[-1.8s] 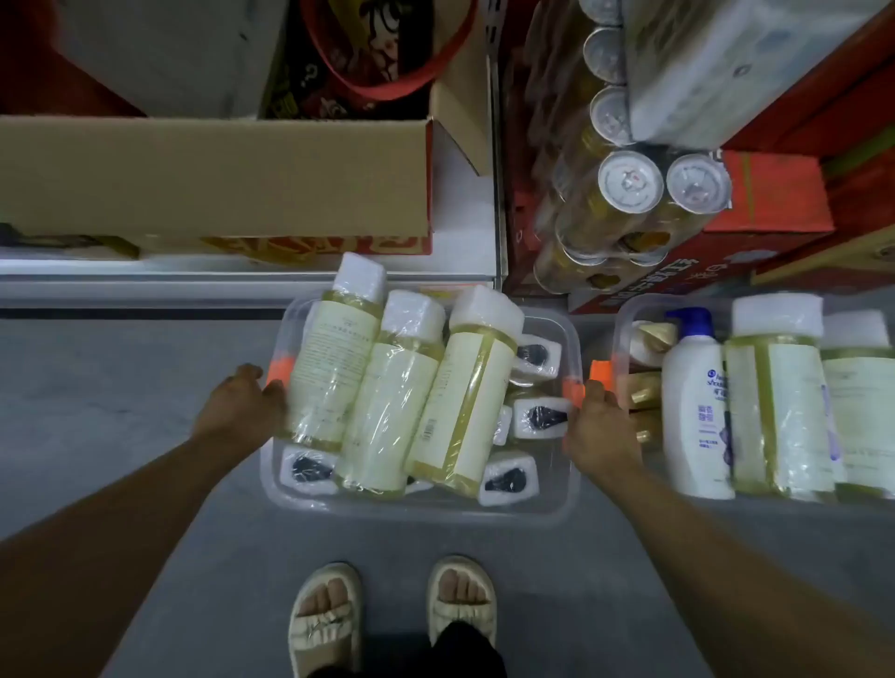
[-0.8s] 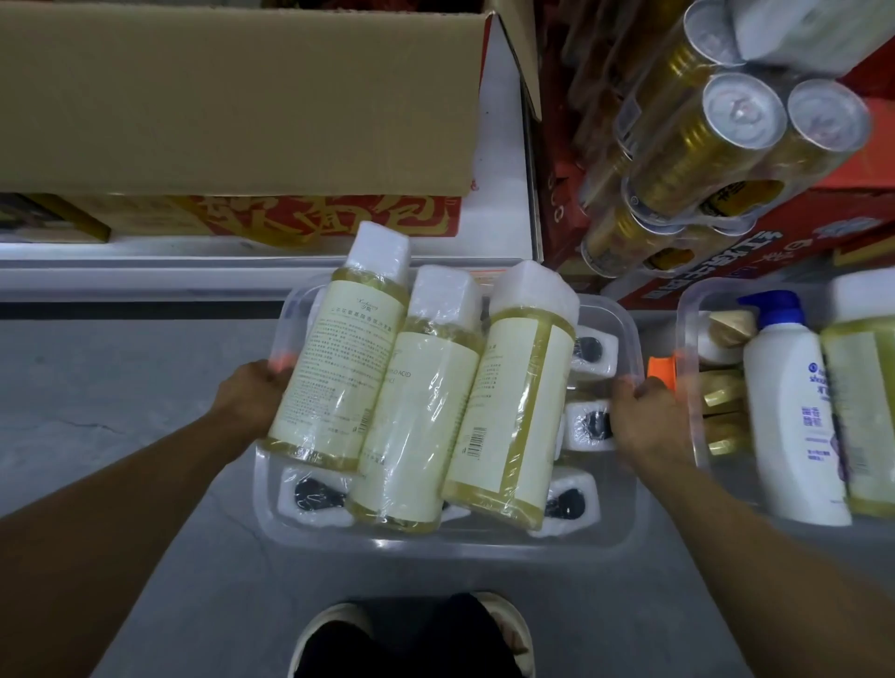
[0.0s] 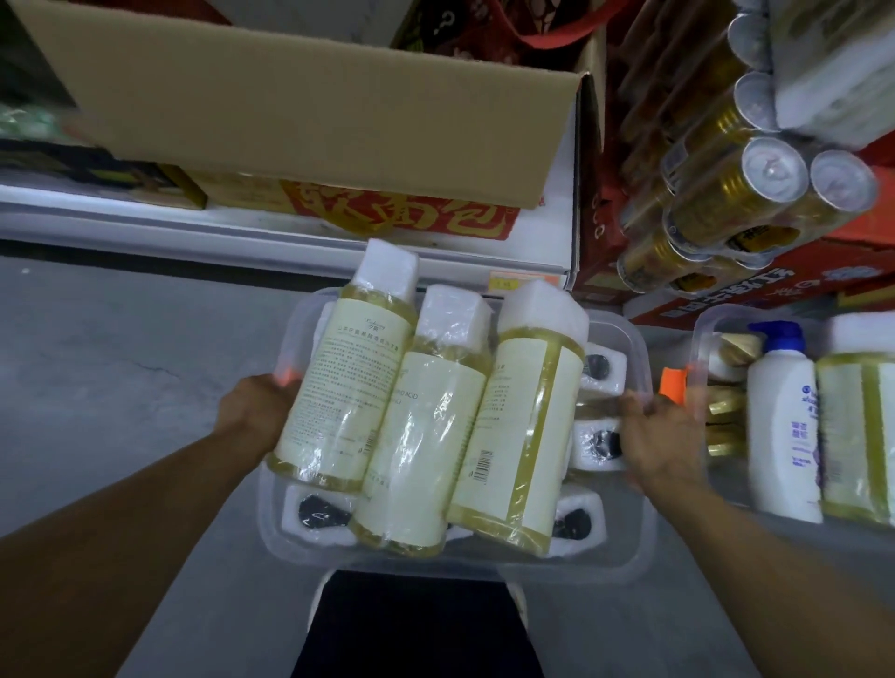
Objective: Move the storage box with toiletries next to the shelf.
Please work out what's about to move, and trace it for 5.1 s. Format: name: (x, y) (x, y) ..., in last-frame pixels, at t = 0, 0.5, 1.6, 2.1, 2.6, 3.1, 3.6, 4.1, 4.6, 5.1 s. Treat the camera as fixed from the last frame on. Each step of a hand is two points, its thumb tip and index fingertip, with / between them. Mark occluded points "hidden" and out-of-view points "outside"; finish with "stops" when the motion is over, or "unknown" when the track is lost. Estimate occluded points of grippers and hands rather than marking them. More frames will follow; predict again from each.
clear storage box with yellow pump bottles: (459, 436) (262, 578) hidden hidden hidden hidden hidden outside outside outside
left hand: (287, 378)/(292, 409) outside unknown
right hand: (631, 390)/(626, 413) (563, 338)/(577, 437) unknown

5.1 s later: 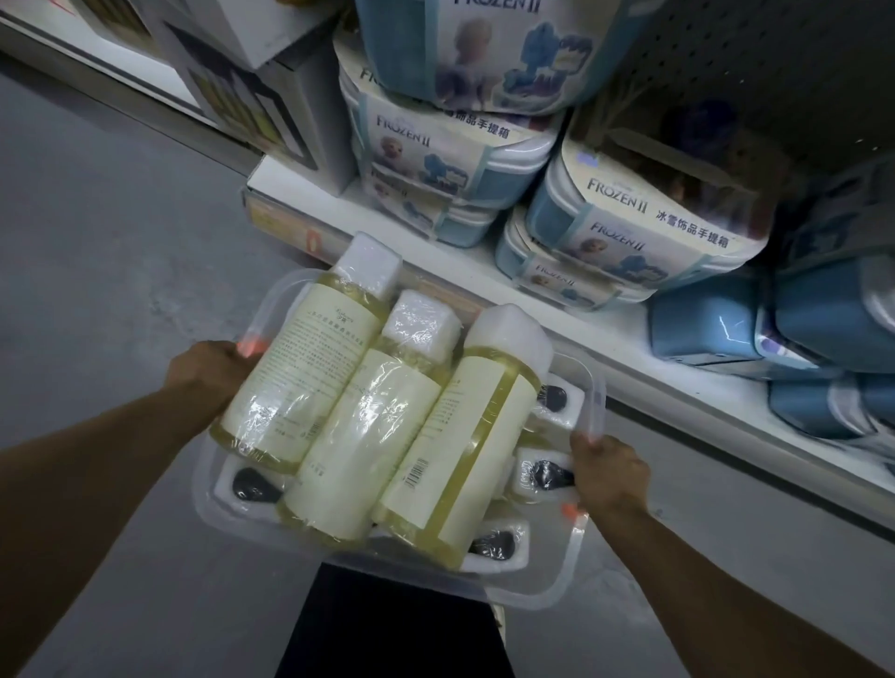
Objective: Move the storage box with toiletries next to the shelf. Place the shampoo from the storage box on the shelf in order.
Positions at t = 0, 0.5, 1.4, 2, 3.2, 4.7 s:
clear storage box with yellow pump bottles: (403, 433) (403, 432) (419, 478) (419, 478) hidden hidden

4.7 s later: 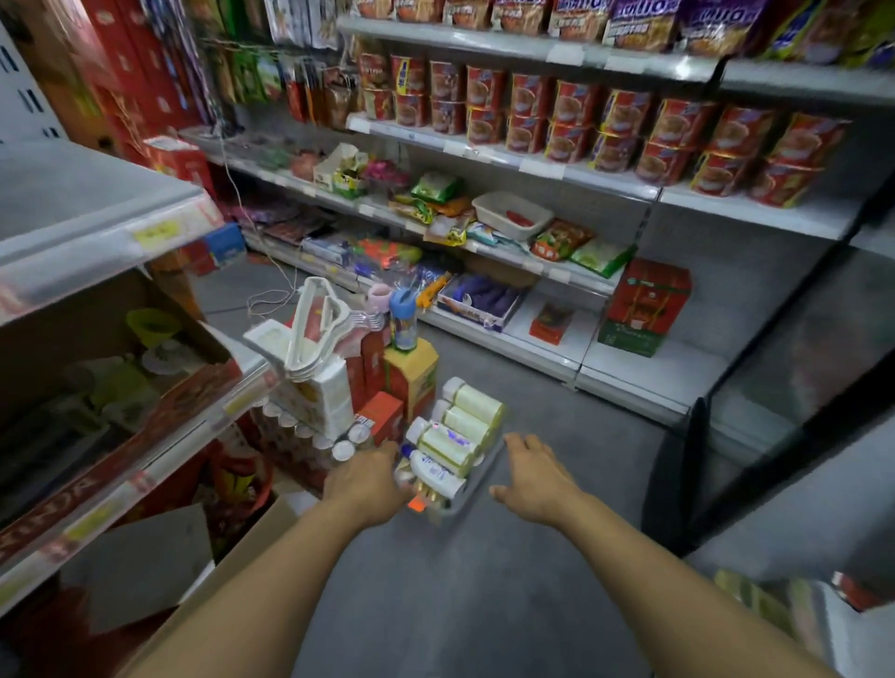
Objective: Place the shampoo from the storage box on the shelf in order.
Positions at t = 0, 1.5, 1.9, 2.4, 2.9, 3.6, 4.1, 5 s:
left hand: (415, 482)/(396, 458) (434, 409)/(412, 411) (422, 438)/(404, 443) (412, 458)/(397, 473) (403, 462)/(400, 485) (405, 461)/(405, 481) (406, 463)/(424, 472) (407, 460)/(422, 468)
right hand: (489, 484)/(504, 435) (484, 374)/(487, 363) (475, 382)/(480, 372) (476, 389)/(480, 386) (469, 386)/(468, 397) (465, 381)/(466, 402) (462, 383)/(465, 406) (467, 393)/(467, 397)

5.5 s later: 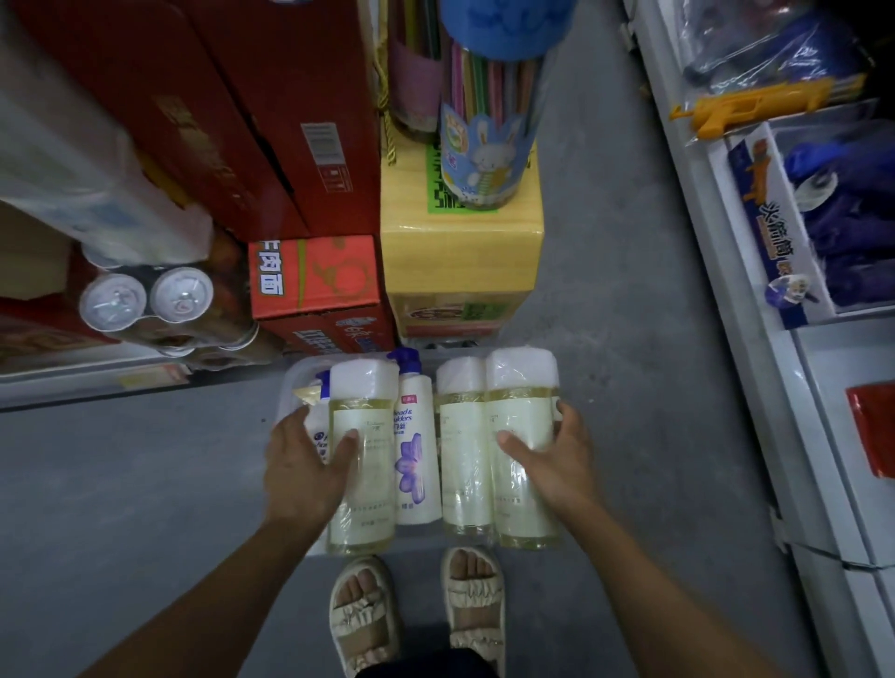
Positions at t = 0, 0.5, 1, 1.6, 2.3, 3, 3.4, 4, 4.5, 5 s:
yellow shampoo bottle with white cap: (526, 447) (465, 451) (425, 442) (433, 444) stops
left hand: (349, 432)/(304, 412) (369, 435)/(329, 402) (369, 431)/(328, 398) (407, 417)/(363, 380) (402, 421)/(360, 387) (306, 419)/(263, 401) (303, 419)/(277, 425) (328, 434)/(321, 448) (326, 433)/(321, 444) (320, 434)/(316, 447)
right hand: (493, 434)/(551, 402) (427, 448)/(498, 395) (393, 422)/(460, 391) (507, 455)/(566, 413) (542, 422)/(554, 431) (525, 413)/(552, 404) (504, 418)/(528, 416) (507, 426)/(525, 415) (508, 430)/(521, 422) (513, 430)/(518, 428)

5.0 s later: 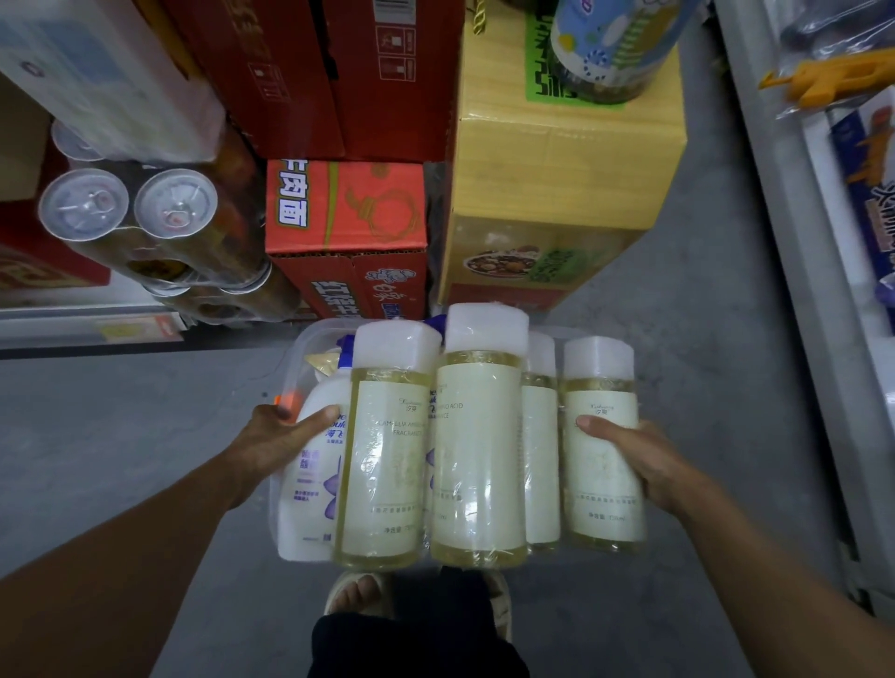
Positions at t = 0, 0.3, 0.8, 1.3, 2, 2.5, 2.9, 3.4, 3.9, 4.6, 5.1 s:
clear storage box with white and yellow shampoo bottles: (454, 445) (447, 454) (417, 506) (304, 584) hidden hidden hidden hidden hidden hidden hidden
yellow shampoo bottle with white cap: (480, 436) (475, 446) (448, 501) (304, 599) hidden hidden hidden hidden hidden hidden hidden
yellow shampoo bottle with white cap: (603, 442) (598, 445) (589, 485) (559, 492) hidden hidden hidden hidden hidden hidden hidden
left hand: (336, 410)/(329, 425) (327, 426)/(322, 441) (250, 444)/(269, 507) outside/(3, 662) unknown
right hand: (573, 426)/(575, 425) (568, 430)/(572, 428) (554, 469)/(561, 468) (498, 472)/(513, 454) unknown

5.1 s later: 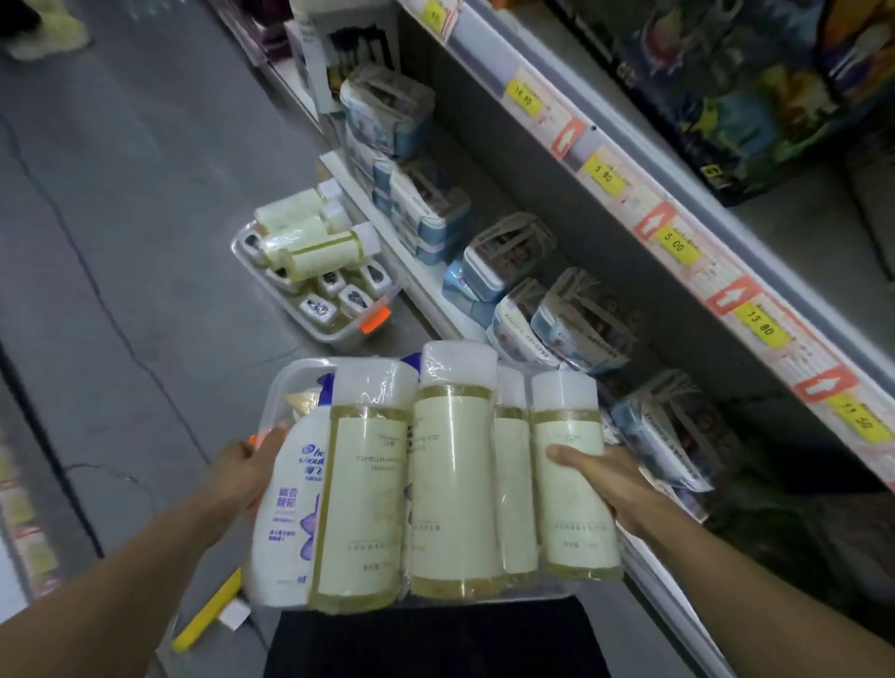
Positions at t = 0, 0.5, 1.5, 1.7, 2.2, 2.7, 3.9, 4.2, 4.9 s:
clear storage box with white and yellow shampoo bottles: (431, 486) (380, 412) (420, 392) (424, 392) (430, 392) (425, 395) (420, 388) stops
yellow shampoo bottle with white cap: (454, 471) (406, 415) (439, 404) (441, 403) (444, 402) (440, 403) (428, 367) (428, 367) hidden
yellow shampoo bottle with white cap: (573, 475) (507, 456) (495, 454) (490, 454) (488, 449) (485, 447) (486, 399) stops
left hand: (286, 417)/(285, 465) (293, 324)/(277, 352) (385, 312)/(366, 332) (393, 315)/(376, 334) (402, 323)/(386, 340) (396, 324)/(377, 339) (365, 313)/(366, 288) (306, 255)/(311, 226) (188, 132)/(190, 108)
right hand: (543, 454)/(549, 452) (490, 429)/(496, 434) (493, 437)/(495, 442) (487, 434)/(491, 441) (485, 431)/(487, 438) (482, 431)/(486, 436) (423, 374)/(463, 356) (377, 309)/(419, 285) (285, 183)/(321, 162)

